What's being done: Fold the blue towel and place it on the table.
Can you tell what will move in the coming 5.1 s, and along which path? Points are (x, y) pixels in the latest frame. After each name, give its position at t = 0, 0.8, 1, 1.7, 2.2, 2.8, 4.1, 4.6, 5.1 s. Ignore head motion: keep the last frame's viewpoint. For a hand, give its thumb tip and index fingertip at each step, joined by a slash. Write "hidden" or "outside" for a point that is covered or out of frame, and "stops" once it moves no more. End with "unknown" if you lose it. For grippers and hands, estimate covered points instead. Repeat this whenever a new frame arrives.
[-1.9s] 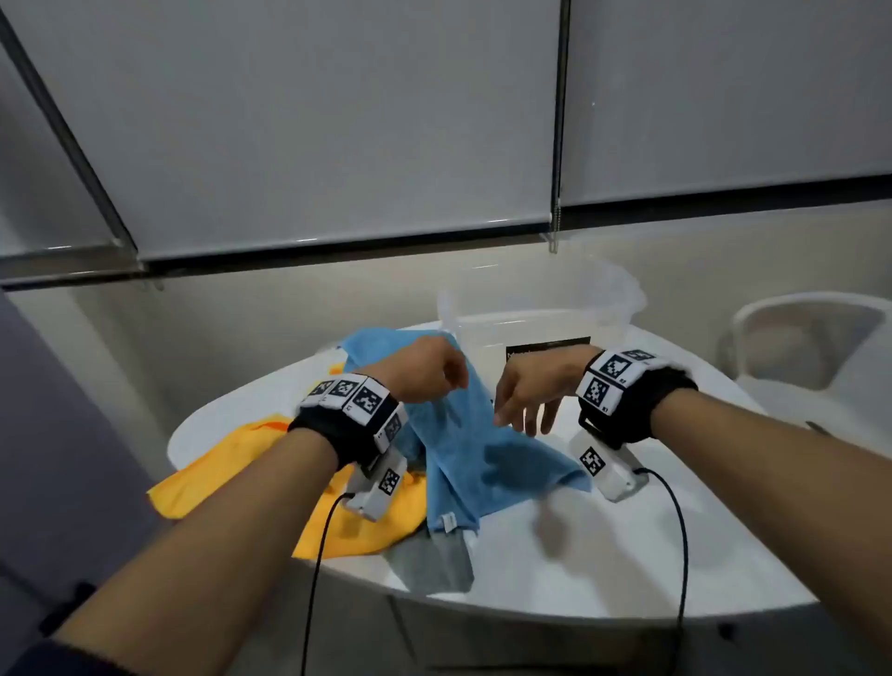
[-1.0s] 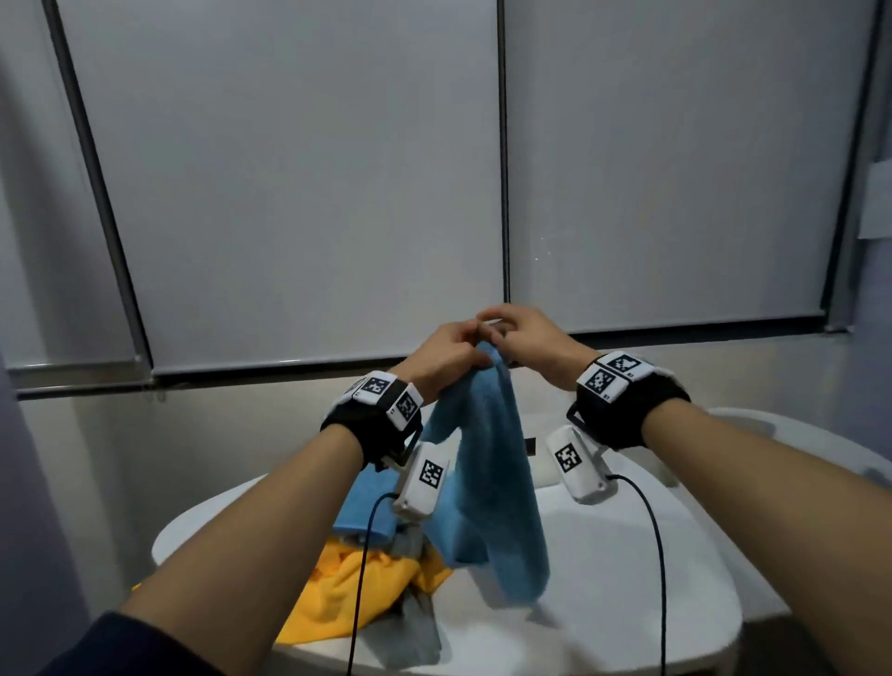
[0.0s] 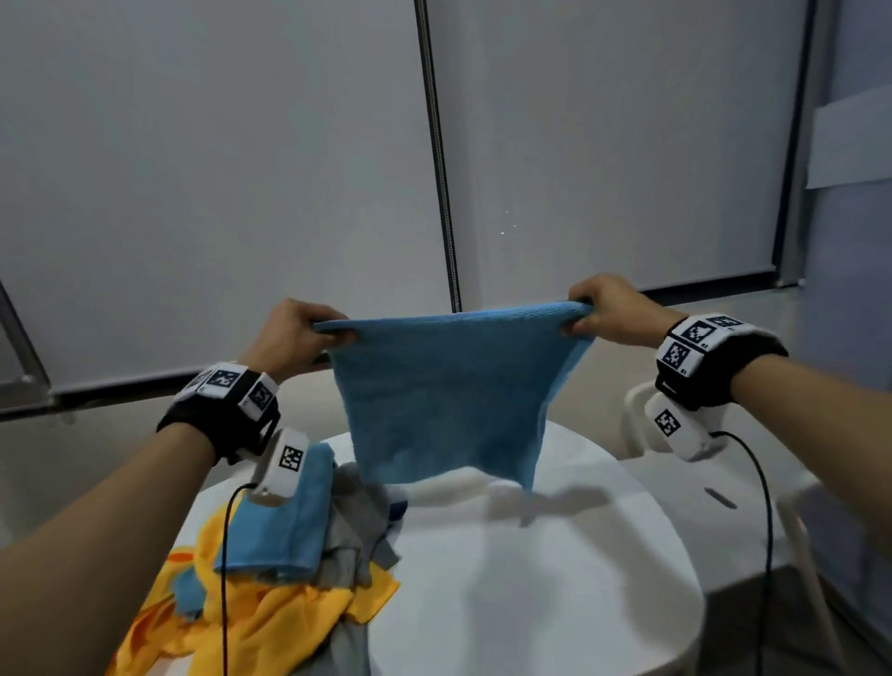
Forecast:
blue towel: (449, 393) (534, 597) (534, 589) (519, 585) (523, 583) (519, 576) (478, 442) (471, 412) (484, 471)
left hand: (352, 338)/(353, 334) (407, 560)/(409, 562) (418, 555)/(417, 558) (401, 545)/(399, 549) (410, 553)/(405, 552) (502, 493)/(513, 452) (407, 336)/(409, 334) (403, 324)/(397, 324) (400, 338)/(401, 338)
right hand: (567, 333)/(580, 327) (632, 553)/(629, 544) (614, 539)/(618, 532) (607, 517)/(620, 520) (603, 514)/(625, 516) (546, 500)/(552, 496) (517, 319)/(517, 319) (524, 309)/(523, 302) (523, 319)/(526, 318)

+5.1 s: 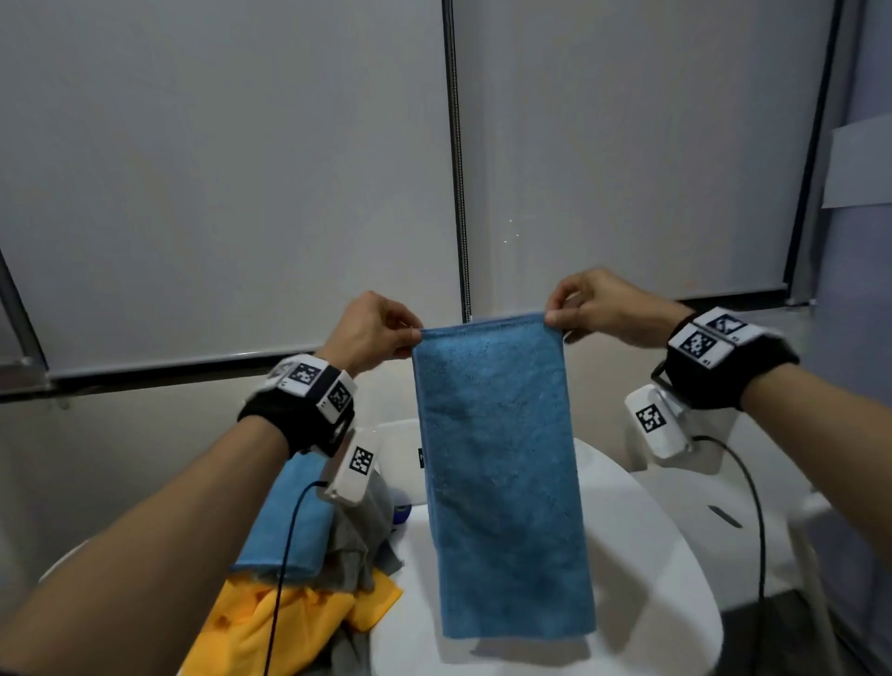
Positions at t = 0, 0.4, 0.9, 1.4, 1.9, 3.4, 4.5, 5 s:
blue towel: (505, 477) (496, 381) (525, 600) (522, 589) (521, 588) (514, 565) stops
left hand: (419, 335)/(421, 335) (421, 322)/(427, 321) (453, 556)/(454, 552) (465, 553)/(464, 560) (463, 527)/(466, 523) (456, 517)/(446, 519) (456, 519)/(437, 525) (496, 554)/(491, 554)
right hand: (547, 322)/(551, 321) (555, 304)/(558, 299) (576, 555)/(579, 560) (561, 544)/(564, 545) (556, 559)/(560, 551) (549, 509)/(555, 513) (557, 515)/(566, 522) (534, 538)/(541, 536)

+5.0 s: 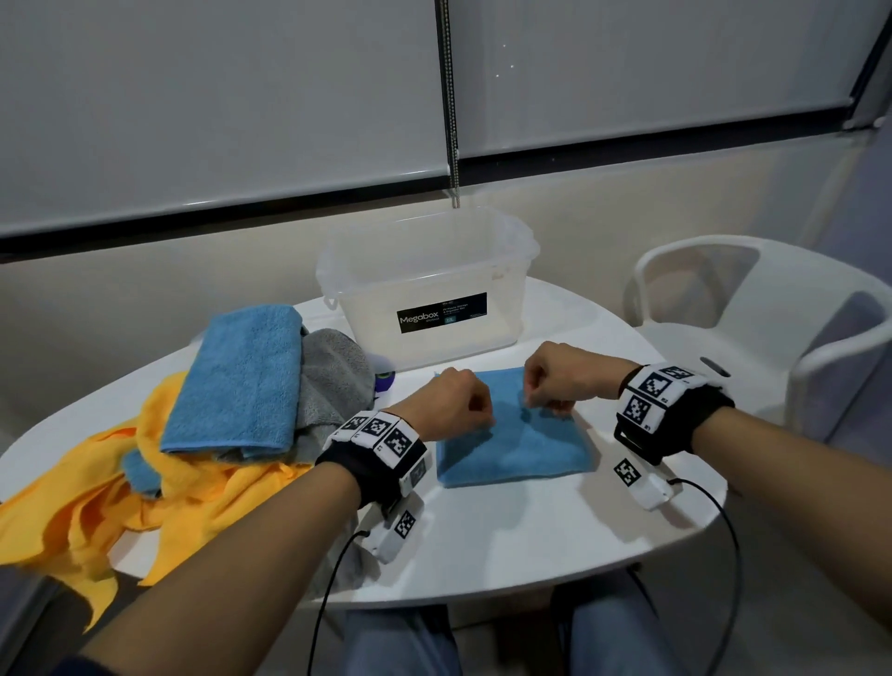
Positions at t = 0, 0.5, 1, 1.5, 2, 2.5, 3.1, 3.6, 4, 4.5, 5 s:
blue towel: (513, 435) (501, 419) (504, 429) (494, 421) (496, 411) (494, 406) (493, 406) (509, 386) (542, 381) (538, 380) (553, 378)
left hand: (488, 421)/(483, 420) (460, 471)/(466, 451) (455, 425)/(442, 433) (437, 404)/(432, 417) (437, 392)/(425, 400) (432, 385)/(423, 392) (432, 382)/(413, 394) (459, 381)/(442, 368) (493, 377)/(482, 384) (474, 365)/(473, 376) (509, 391)/(511, 392)
right hand: (531, 403)/(539, 400) (566, 473)/(544, 446) (545, 444)/(549, 433) (532, 424)/(537, 419) (536, 390)/(547, 389) (534, 379)/(550, 380) (535, 383)/(555, 388) (542, 370)/(562, 363) (571, 360)/(577, 361) (562, 356)/(583, 362) (567, 353)/(565, 355)

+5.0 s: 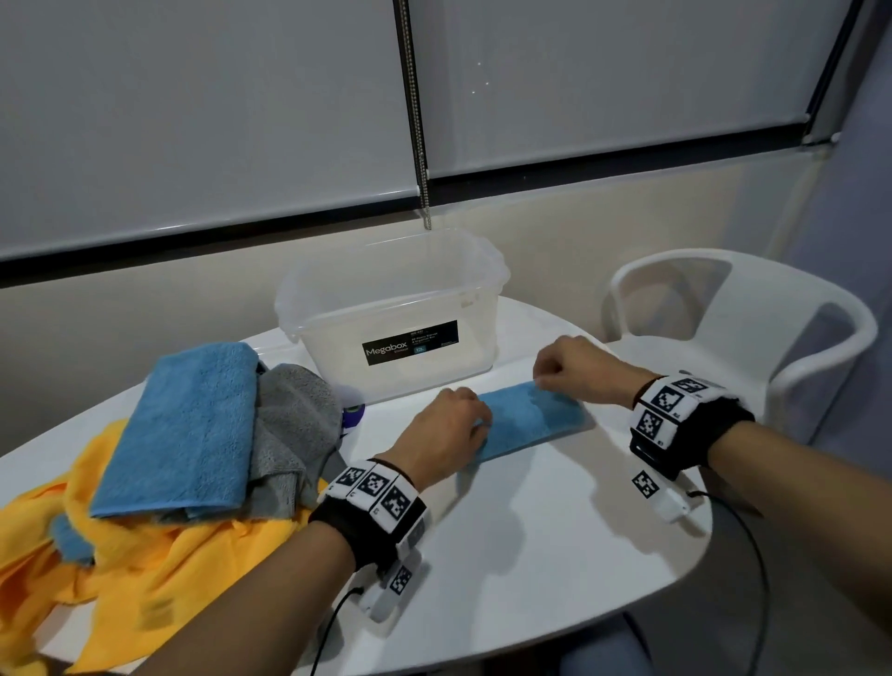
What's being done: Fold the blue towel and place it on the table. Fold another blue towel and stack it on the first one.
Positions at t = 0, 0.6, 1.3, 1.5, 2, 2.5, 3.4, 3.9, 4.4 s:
blue towel: (523, 420) (514, 396) (515, 416) stops
blue towel: (184, 431) (184, 431) (184, 431) (184, 431) (204, 423) (189, 390) (385, 370) (439, 398) (485, 364)
left hand: (482, 425)/(485, 425) (472, 423)/(481, 420) (464, 405)/(458, 401) (411, 373)/(416, 372) (169, 536)/(183, 463) (126, 327)/(144, 325) (325, 170)/(328, 164) (347, 212)/(333, 188) (218, 272)/(217, 287)
right hand: (541, 382)/(540, 384) (565, 400)/(561, 408) (527, 384)/(528, 383) (468, 378)/(472, 384) (256, 436)/(267, 438) (207, 354)/(201, 364) (358, 128)/(373, 149) (463, 110)/(502, 114) (642, 126)/(666, 143)

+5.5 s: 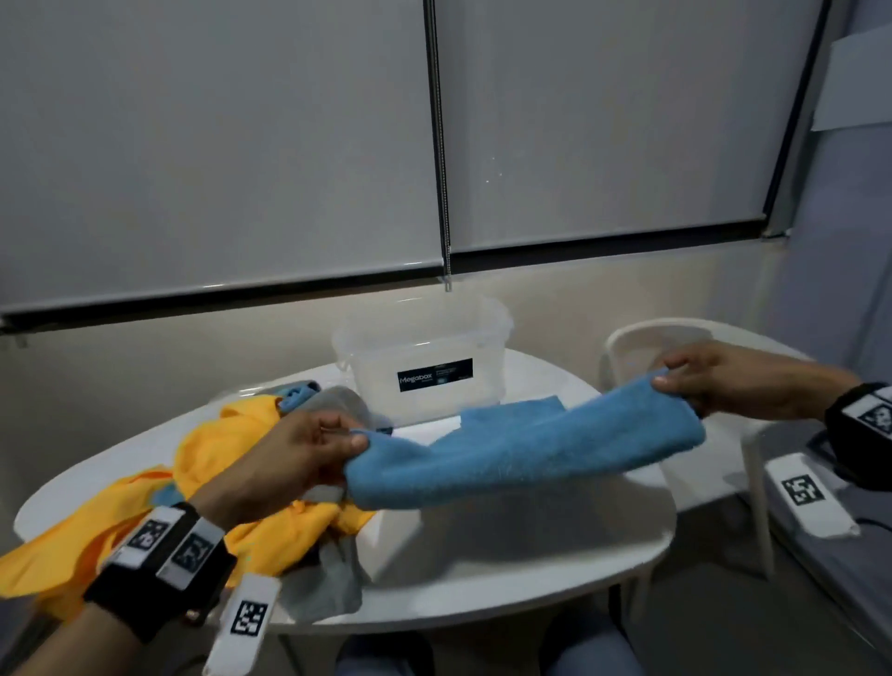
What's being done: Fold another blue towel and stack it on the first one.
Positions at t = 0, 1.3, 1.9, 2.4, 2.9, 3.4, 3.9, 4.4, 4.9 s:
blue towel: (530, 449) (500, 367) (536, 501) (532, 539) (528, 534) (527, 533) (527, 529) (496, 489) (465, 390)
left hand: (368, 438)/(371, 446) (349, 272)/(349, 272) (384, 474)/(391, 479) (400, 489)/(401, 493) (396, 487)/(392, 498) (396, 485)/(391, 489) (518, 432)/(517, 397) (502, 346)/(500, 333) (387, 269)/(390, 262)
right hand: (649, 382)/(662, 398) (636, 249)/(639, 255) (643, 425)/(642, 437) (631, 468)/(635, 476) (624, 464)/(637, 471) (618, 467)/(643, 466) (575, 445)/(584, 427) (513, 377)/(520, 353) (511, 264)/(515, 265)

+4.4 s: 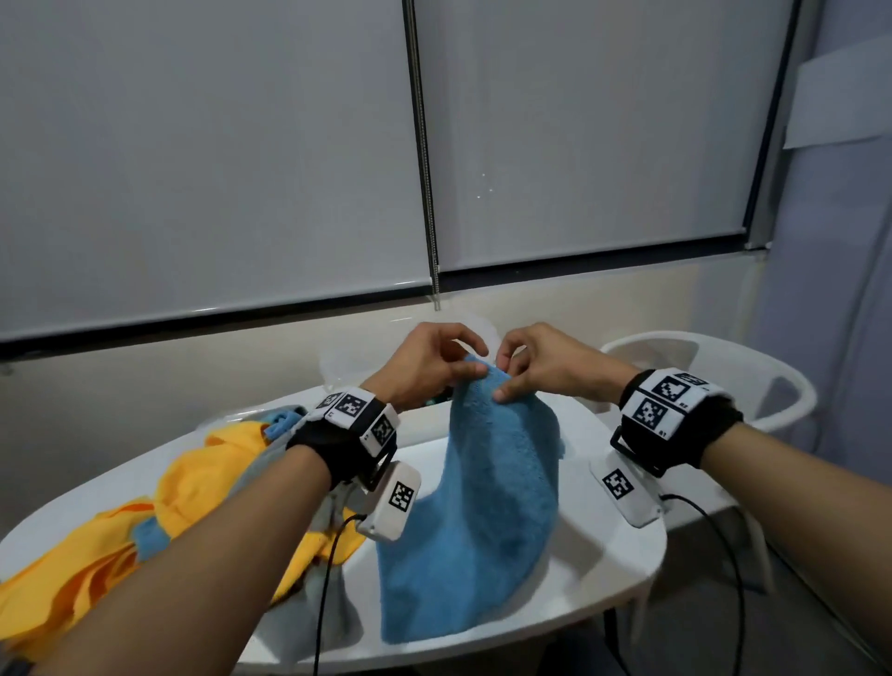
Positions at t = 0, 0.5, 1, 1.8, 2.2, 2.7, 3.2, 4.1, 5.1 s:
blue towel: (481, 516) (447, 415) (434, 383) (468, 511) (481, 594) (485, 573) (486, 565) (486, 564) (484, 555)
left hand: (484, 370)/(482, 358) (368, 297)/(371, 291) (332, 261)/(333, 251) (392, 484)/(398, 482) (409, 550)/(412, 548) (415, 512)/(416, 512) (421, 506)/(419, 508) (425, 494)/(415, 489) (480, 587)/(468, 572)
right hand: (496, 401)/(503, 377) (490, 290)/(495, 290) (486, 239)/(489, 244) (515, 449)/(513, 454) (520, 524)/(524, 533) (522, 503)/(524, 511) (531, 503)/(531, 506) (527, 488)/(549, 500) (509, 601)/(518, 568)

